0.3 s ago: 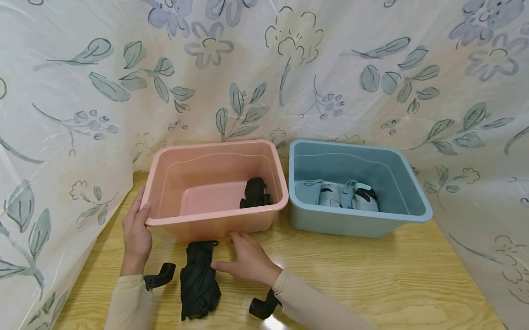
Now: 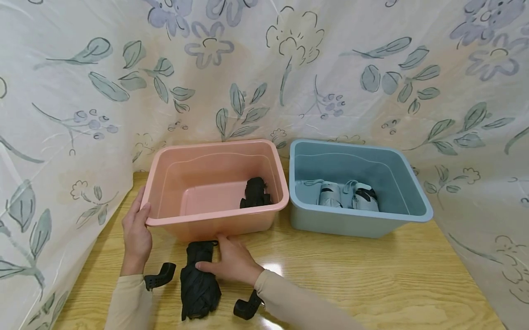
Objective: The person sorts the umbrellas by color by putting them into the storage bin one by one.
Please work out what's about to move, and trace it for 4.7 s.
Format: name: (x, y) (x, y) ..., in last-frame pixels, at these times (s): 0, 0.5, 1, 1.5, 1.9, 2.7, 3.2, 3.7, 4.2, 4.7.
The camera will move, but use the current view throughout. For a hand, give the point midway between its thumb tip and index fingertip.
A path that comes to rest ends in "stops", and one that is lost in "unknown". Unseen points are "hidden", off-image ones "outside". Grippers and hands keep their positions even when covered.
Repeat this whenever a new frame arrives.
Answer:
black folded umbrella: (200, 280) (198, 280) (200, 281) (199, 284) (204, 283) (210, 269) (219, 260) (228, 219) (223, 159) (216, 152)
right hand: (205, 248) (194, 258) (187, 263) (185, 266) (189, 265) (199, 261) (208, 260) (217, 219) (212, 158) (207, 148)

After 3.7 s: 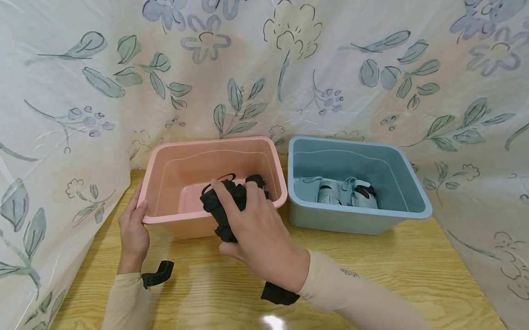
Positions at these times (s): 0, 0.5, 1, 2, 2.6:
black folded umbrella: (228, 214) (222, 155) (215, 148) (215, 170) (214, 178)
right hand: (216, 215) (210, 154) (205, 145) (211, 172) (213, 176)

